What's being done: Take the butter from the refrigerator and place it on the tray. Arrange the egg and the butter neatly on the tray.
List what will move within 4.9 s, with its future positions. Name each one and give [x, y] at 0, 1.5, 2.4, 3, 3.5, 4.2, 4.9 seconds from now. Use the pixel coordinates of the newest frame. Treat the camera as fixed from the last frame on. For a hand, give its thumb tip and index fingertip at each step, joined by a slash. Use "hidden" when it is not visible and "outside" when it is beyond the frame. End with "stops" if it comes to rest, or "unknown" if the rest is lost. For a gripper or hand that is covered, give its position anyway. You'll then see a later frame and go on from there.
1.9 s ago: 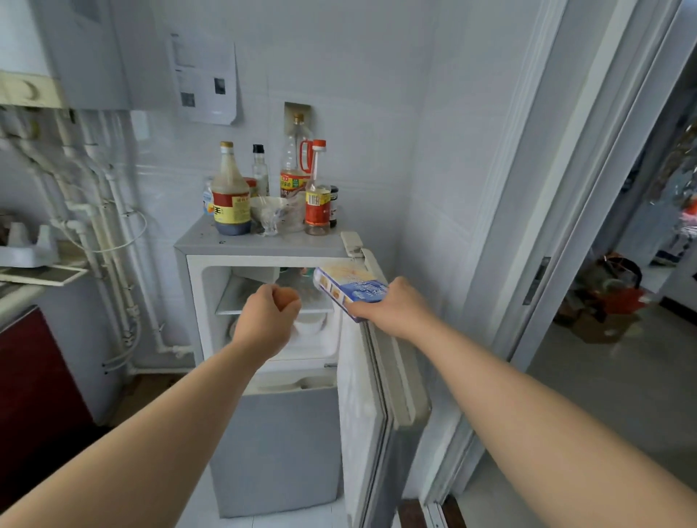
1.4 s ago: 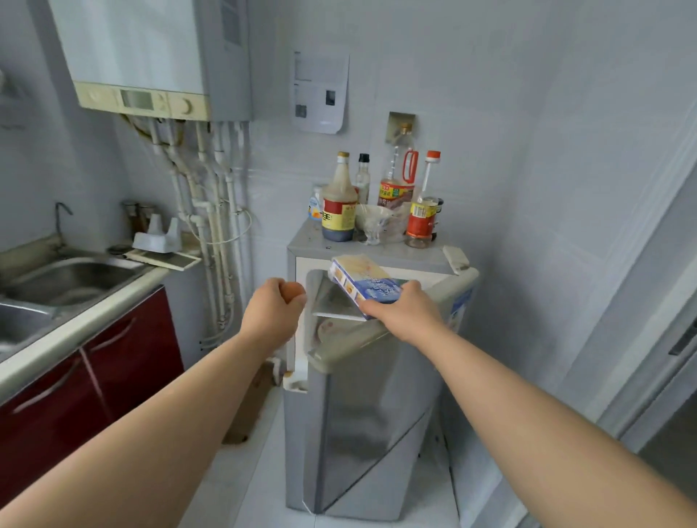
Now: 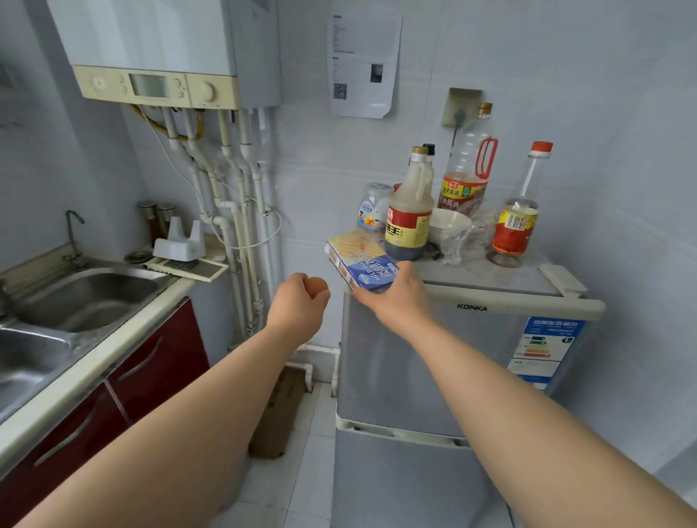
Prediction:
blue and yellow butter box: [362, 261] hidden outside outside outside outside outside
brown egg: [315, 287] hidden hidden outside outside outside outside

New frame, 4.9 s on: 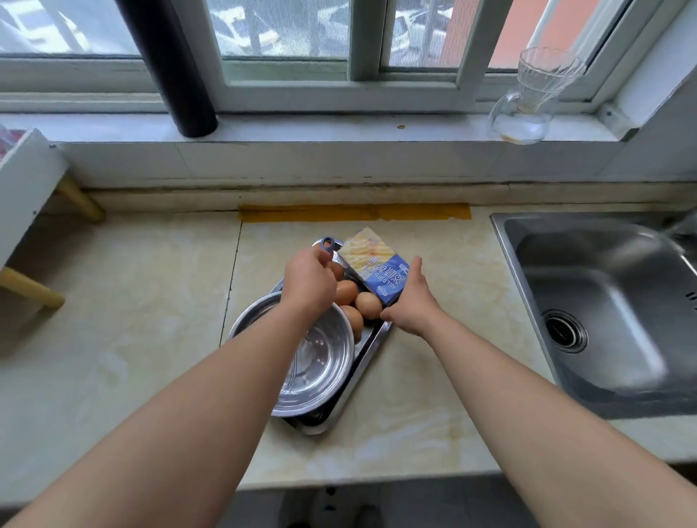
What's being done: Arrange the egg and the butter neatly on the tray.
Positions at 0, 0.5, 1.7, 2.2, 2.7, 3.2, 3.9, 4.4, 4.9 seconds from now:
light brown egg: [352, 321] [352, 321] [352, 321] [352, 321] [352, 321] [352, 321] [352, 321] [309, 329] [269, 337]
steel mixing bowl: [294, 353] [295, 354] [324, 318] [447, 325] [490, 350] [492, 368] stops
whisk with blue handle: [310, 303] [301, 313] [341, 282] [465, 293] [505, 320] [510, 338] [515, 343] [511, 337] [511, 337]
left hand: [321, 266]/[333, 259] [246, 323]/[242, 307] [256, 331]/[261, 324] [384, 322]/[385, 314] unknown
right hand: [384, 311]/[420, 255] [375, 333]/[373, 331] [401, 339]/[389, 342] [518, 357]/[511, 354] [548, 384]/[553, 381] [550, 410]/[567, 406] [504, 343]/[506, 340] [392, 319]/[385, 300] [361, 307]/[368, 294]

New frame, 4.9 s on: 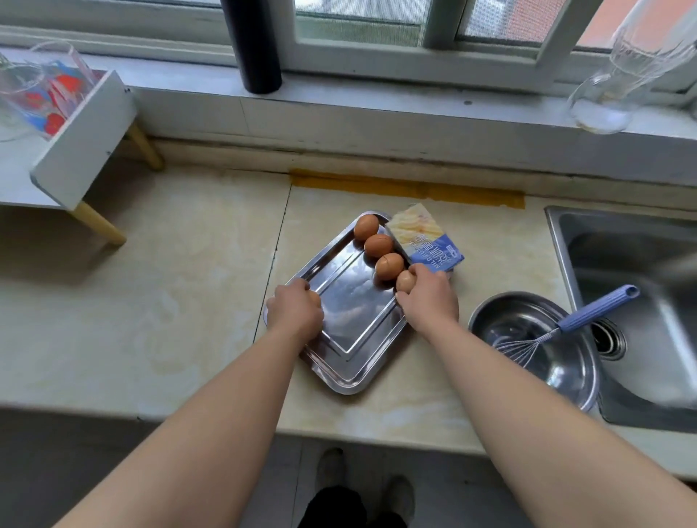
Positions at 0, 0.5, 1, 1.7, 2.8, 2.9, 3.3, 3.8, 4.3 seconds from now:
pale speckled egg: [406, 282] [394, 287] [435, 272] [559, 264] [557, 288] stops
light brown egg: [313, 298] [318, 293] [368, 264] [535, 253] [547, 283] [542, 284] [539, 284] [534, 287] [534, 287]
left hand: [309, 306]/[307, 288] [323, 301]/[321, 283] [375, 267]/[370, 263] [536, 254]/[522, 248] [547, 292]/[540, 286] [548, 291]/[534, 282] [545, 283]/[528, 277] [508, 247]/[490, 239] [396, 238]/[392, 236]
right hand: [404, 282]/[411, 270] [391, 292]/[402, 279] [432, 269]/[439, 273] [566, 260]/[562, 260] [573, 288]/[577, 286] [574, 286]/[577, 285] [575, 287]/[572, 283] [541, 250]/[536, 241] [419, 256]/[413, 252]

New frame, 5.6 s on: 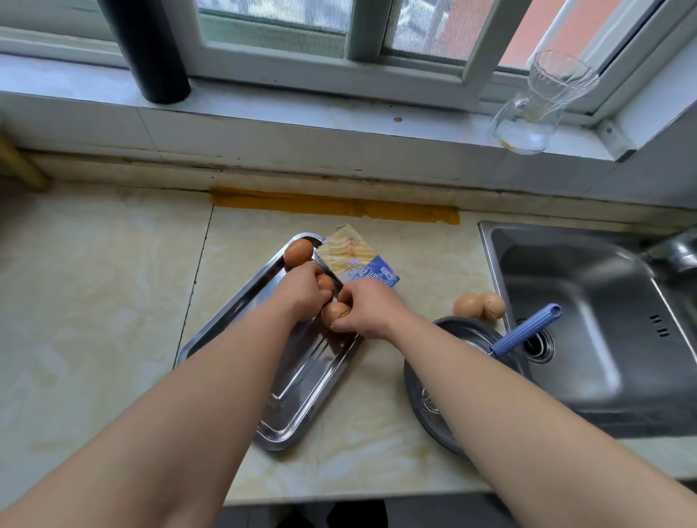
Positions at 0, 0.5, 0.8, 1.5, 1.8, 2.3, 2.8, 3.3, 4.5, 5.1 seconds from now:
blue and yellow butter box: [357, 260] [357, 260] [357, 260] [357, 260] [357, 260] [357, 260] [357, 260] [357, 260] [357, 267] [300, 234]
brown egg: [325, 284] [348, 246] [428, 249] [464, 277] [463, 278] [459, 281] stops
brown egg: [334, 315] [402, 266] [485, 250] [489, 274] [487, 275] [489, 275] [489, 276] stops
left hand: [325, 289]/[320, 275] [353, 250]/[339, 242] [438, 251]/[421, 246] [475, 276]/[459, 271] [476, 279]/[458, 267] [475, 278]/[453, 271] [471, 277]/[453, 275] [472, 274]/[449, 262] [349, 266]/[334, 271] [289, 231]/[269, 230]
right hand: [334, 325]/[343, 314] [398, 280]/[406, 264] [484, 257]/[489, 262] [491, 277]/[495, 278] [489, 277]/[494, 280] [490, 275]/[497, 283] [492, 276]/[498, 281] [500, 271]/[500, 269] [391, 268]/[377, 256] [356, 250]/[336, 240]

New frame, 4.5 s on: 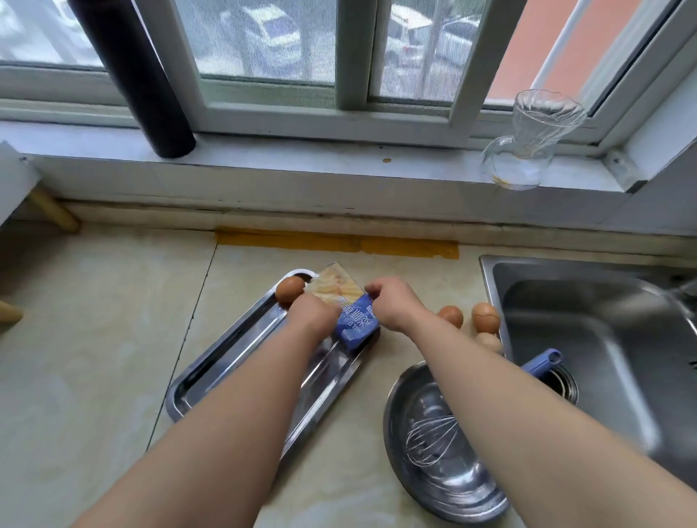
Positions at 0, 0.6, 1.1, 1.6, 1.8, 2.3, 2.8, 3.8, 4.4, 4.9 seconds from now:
blue and yellow butter box: [343, 305] [286, 273] [232, 292] [281, 287] [341, 286] [405, 306] [415, 317] stops
brown egg: [290, 291] [289, 291] [288, 292] [338, 279] [399, 271] [460, 282] [456, 292] [456, 293] stops
left hand: [335, 304]/[322, 307] [274, 271]/[258, 269] [208, 289]/[204, 291] [262, 281]/[254, 280] [327, 282]/[318, 279] [397, 298]/[382, 292] [401, 314]/[390, 307] [406, 311]/[391, 315] [379, 299]/[375, 300] [244, 348]/[246, 343]
right hand: [378, 306]/[367, 293] [340, 288]/[323, 278] [289, 297]/[284, 276] [333, 286]/[344, 270] [390, 277]/[403, 262] [462, 286]/[466, 269] [455, 295]/[458, 280] [468, 305]/[463, 285] [451, 298]/[449, 270] [361, 318]/[358, 289]

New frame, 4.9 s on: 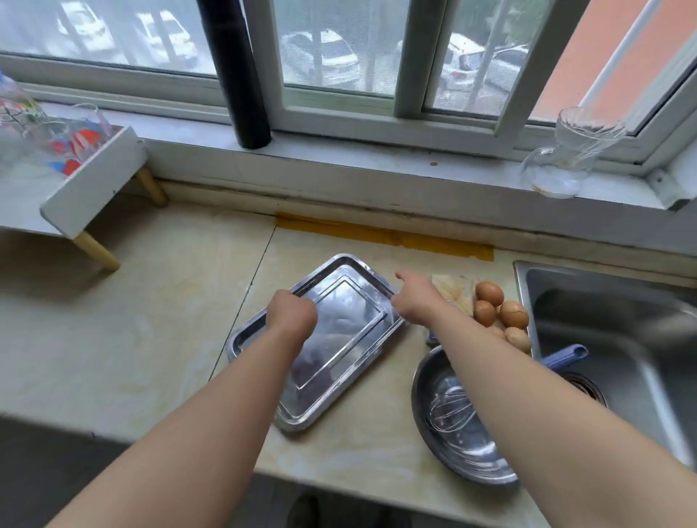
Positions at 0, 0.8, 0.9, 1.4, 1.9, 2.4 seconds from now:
rectangular steel tray: [321, 337] [315, 337] [308, 335] [275, 331] [228, 350] [199, 351]
right hand: [400, 295]/[399, 272] [378, 308]/[389, 291] [374, 307]/[386, 294] [354, 327]/[360, 322] [303, 369]/[315, 360] [278, 381]/[273, 384]

